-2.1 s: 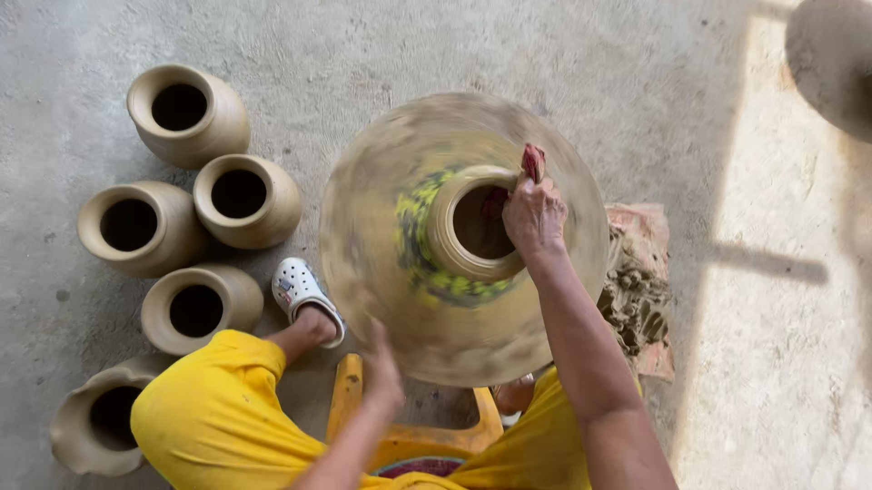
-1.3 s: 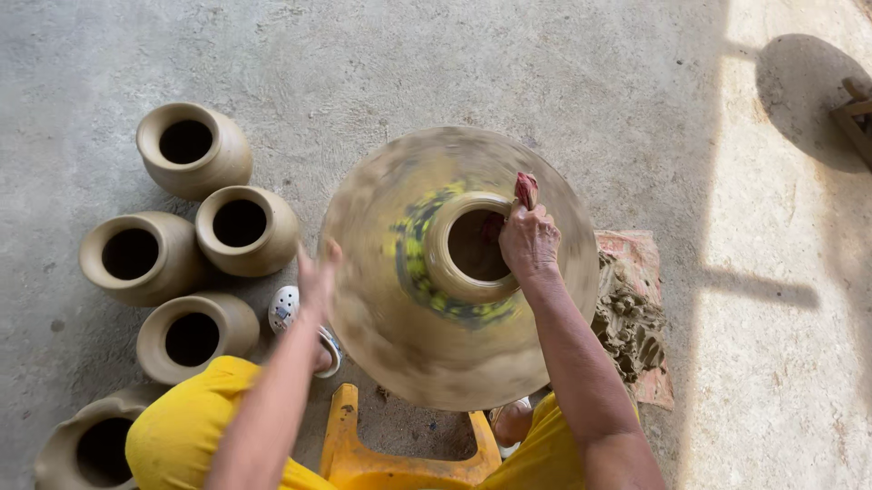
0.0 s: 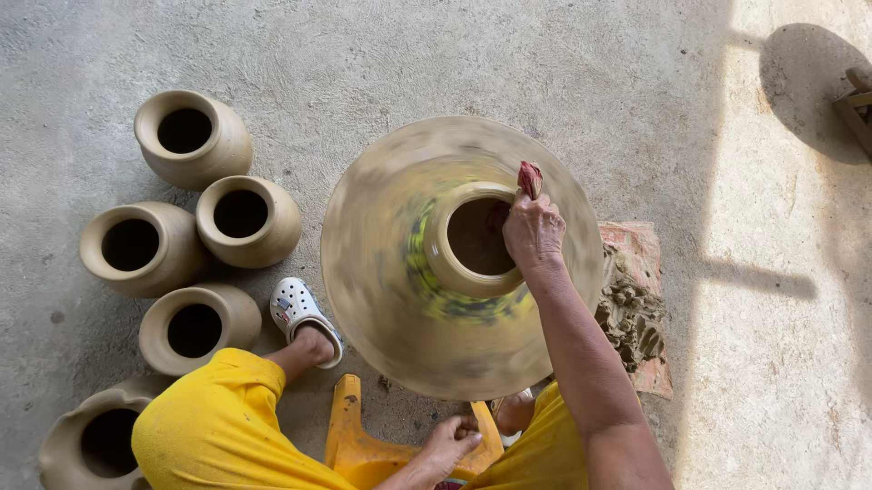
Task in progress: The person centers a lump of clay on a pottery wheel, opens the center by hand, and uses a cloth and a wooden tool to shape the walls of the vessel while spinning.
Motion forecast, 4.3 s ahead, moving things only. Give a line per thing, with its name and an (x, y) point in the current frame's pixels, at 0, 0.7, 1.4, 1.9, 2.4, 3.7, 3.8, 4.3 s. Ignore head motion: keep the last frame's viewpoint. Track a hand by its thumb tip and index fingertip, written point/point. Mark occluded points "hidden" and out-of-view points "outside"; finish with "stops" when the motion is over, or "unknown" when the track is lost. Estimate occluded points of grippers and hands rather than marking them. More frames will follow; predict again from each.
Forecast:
left hand: (480, 437)/(479, 428) (482, 447)/(479, 435) (481, 450)/(476, 436) (482, 450)/(475, 437) (481, 453)/(475, 439) (412, 348)/(406, 345) (484, 436)/(481, 425) (478, 436)/(475, 424)
right hand: (523, 208)/(525, 199) (520, 214)/(526, 197) (524, 216)/(527, 196) (524, 217)/(527, 200) (526, 217)/(526, 202) (518, 215)/(523, 203) (515, 217)/(523, 203) (504, 218)/(533, 205)

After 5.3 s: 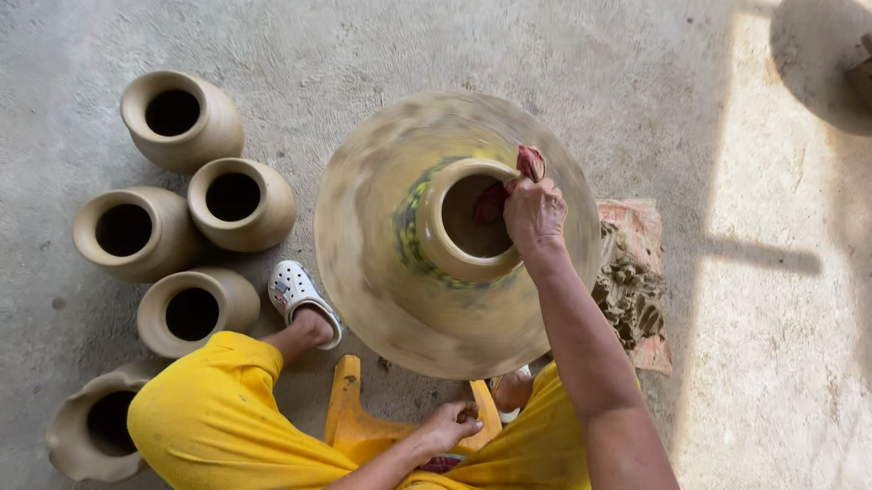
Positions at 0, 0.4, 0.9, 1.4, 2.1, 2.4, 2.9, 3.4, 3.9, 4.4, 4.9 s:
red cloth: (530, 167) (527, 173) (523, 171) (523, 164) (522, 166) (523, 161) (518, 172) stops
left hand: (481, 429)/(477, 417) (438, 337)/(435, 342) (479, 424)/(478, 418) (482, 438)/(479, 419) (350, 180)/(332, 151) (417, 361)/(399, 369) (473, 450)/(470, 431) (476, 455)/(473, 437) (336, 216)/(315, 202) (333, 302)/(288, 307) (383, 349)/(361, 354)

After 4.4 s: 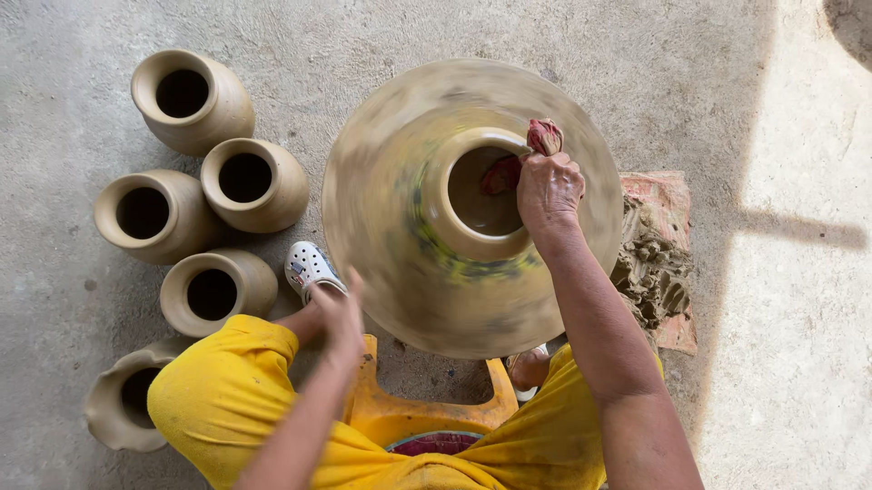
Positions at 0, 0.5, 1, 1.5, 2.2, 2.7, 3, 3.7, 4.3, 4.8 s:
round pottery wheel: (471, 208) (472, 206) (474, 203) (475, 199) (484, 194) (480, 203) (490, 197) (471, 205) (456, 194) (463, 191)
wet clay pot: (485, 193) (487, 190) (489, 189) (490, 185) (480, 169) stops
red cloth: (544, 140) (547, 137) (546, 132) (544, 131) outside (624, 354) (578, 363) hidden hidden hidden
flat wooden shaping tool: hidden hidden hidden hidden (691, 478) hidden hidden hidden (840, 416) (559, 205)
left hand: (354, 271)/(313, 276) (404, 318)/(384, 323) (478, 398)/(475, 379) (480, 397)/(476, 377) (471, 403)/(477, 375) (478, 420)/(482, 387) (473, 418)/(476, 387) (481, 429)/(481, 397) (458, 358)/(406, 325) (455, 382)/(459, 361)
right hand: (535, 168)/(544, 171) (532, 160)/(547, 167) (533, 156)/(548, 163) (539, 163)/(550, 162) outside (602, 384)/(605, 361) (600, 403)/(617, 398) (615, 403)/(625, 410) (740, 351)/(751, 331) (535, 205)/(552, 195)

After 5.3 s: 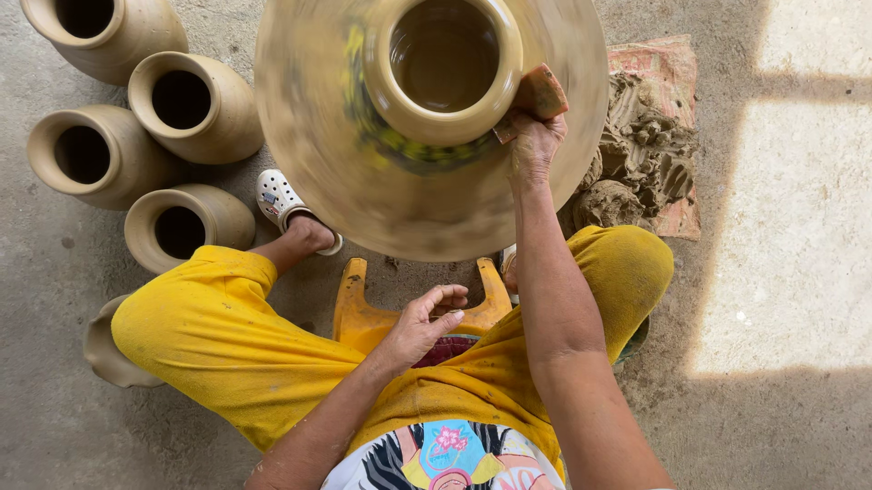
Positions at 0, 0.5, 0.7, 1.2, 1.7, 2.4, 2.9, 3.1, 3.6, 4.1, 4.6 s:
flat wooden shaping tool: (537, 98) (536, 100) (537, 101) (539, 100) (542, 97) (538, 91) (535, 89) (536, 87) (528, 88) (521, 88) (511, 87)
left hand: (460, 314)/(465, 293) (454, 300)/(460, 279) (320, 134)/(306, 115) (484, 188)/(479, 156) (488, 1)/(466, 56) (489, 7)/(472, 36) outside/(476, 52) outside/(479, 52) outside/(481, 56) (479, 7)/(482, 80) (488, 7)/(466, 78)
right hand: (515, 113)/(528, 95) (514, 114)/(529, 91) (514, 118)/(524, 96) (516, 120)/(537, 83) (515, 113)/(531, 79) (514, 110)/(525, 73) (516, 109)/(521, 73) (518, 100)/(523, 71) stops

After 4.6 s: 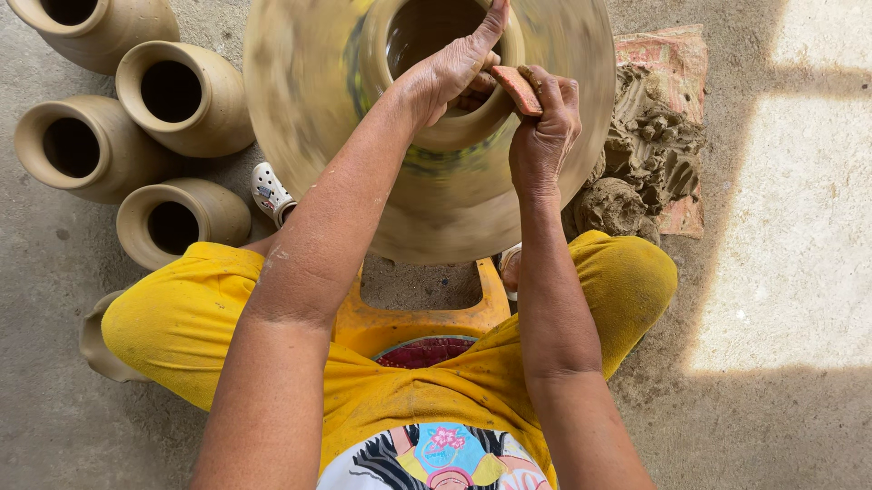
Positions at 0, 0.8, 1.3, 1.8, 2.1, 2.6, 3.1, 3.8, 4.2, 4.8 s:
round pottery wheel: (429, 84) (427, 80) (427, 81) (427, 84) (459, 104) (428, 103) (422, 76) (440, 84) (440, 120) (437, 76)
wet clay pot: (441, 63) (440, 60) (438, 56) (438, 60) (447, 62) (447, 62) (447, 62) (461, 60) (478, 144) (457, 52)
flat wooden shaping tool: (516, 90) (511, 93) (504, 97) (502, 107) outside hidden hidden hidden hidden hidden
left hand: outside/(469, 73) (511, 6)/(480, 75) (524, 21)/(493, 92) (523, 28)/(475, 98) (316, 113)/(318, 69) (154, 192)/(139, 148) (277, 136)/(257, 121) (400, 236)/(378, 225) (414, 253)/(400, 244) (392, 235)/(384, 227)
right hand: (530, 93)/(524, 66) (518, 103)/(524, 71) (521, 113)/(516, 74) (521, 121)/(517, 87) (833, 264)/outside (686, 305)/(685, 305) (675, 206)/(684, 194) (591, 107)/(595, 90) (614, 135)/(611, 116) (585, 100)/(588, 81)

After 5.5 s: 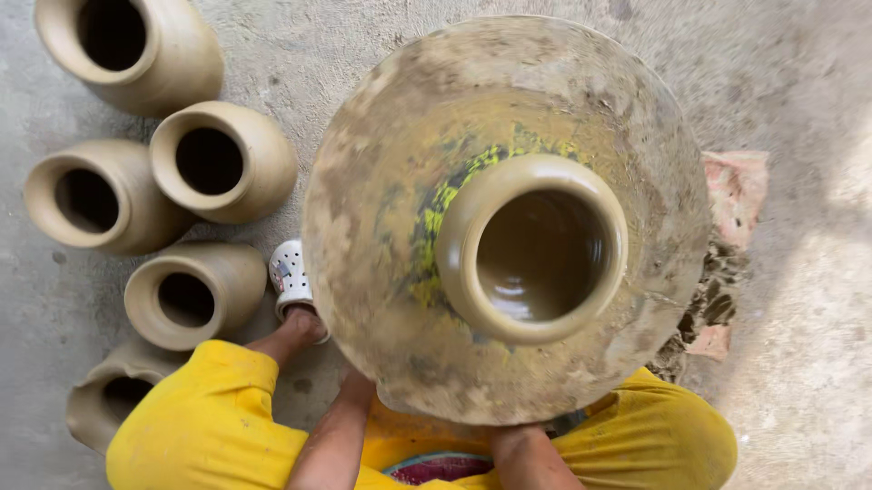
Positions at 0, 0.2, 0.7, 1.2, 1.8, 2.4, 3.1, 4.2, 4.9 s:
round pottery wheel: (505, 220) (501, 213) (499, 198) (503, 224) stops
wet clay pot: (531, 249) (519, 266) (526, 215) (536, 252) stops
thin cutting string: hidden hidden hidden hidden outside (627, 485) (419, 256) (531, 89) hidden
left hand: (394, 336)/(379, 316) (396, 336)/(378, 313) (405, 309)/(379, 280) (434, 413)/(438, 371) outside (542, 420)/(549, 430) (379, 219)/(378, 220) (414, 75)/(437, 53) (392, 169)/(423, 140)
right hand: (454, 291)/(446, 279) (456, 290)/(449, 276) (457, 337)/(447, 322) (479, 426)/(455, 410) outside outside (566, 359)/(568, 362) (642, 114)/(633, 100) (595, 202)/(589, 203)

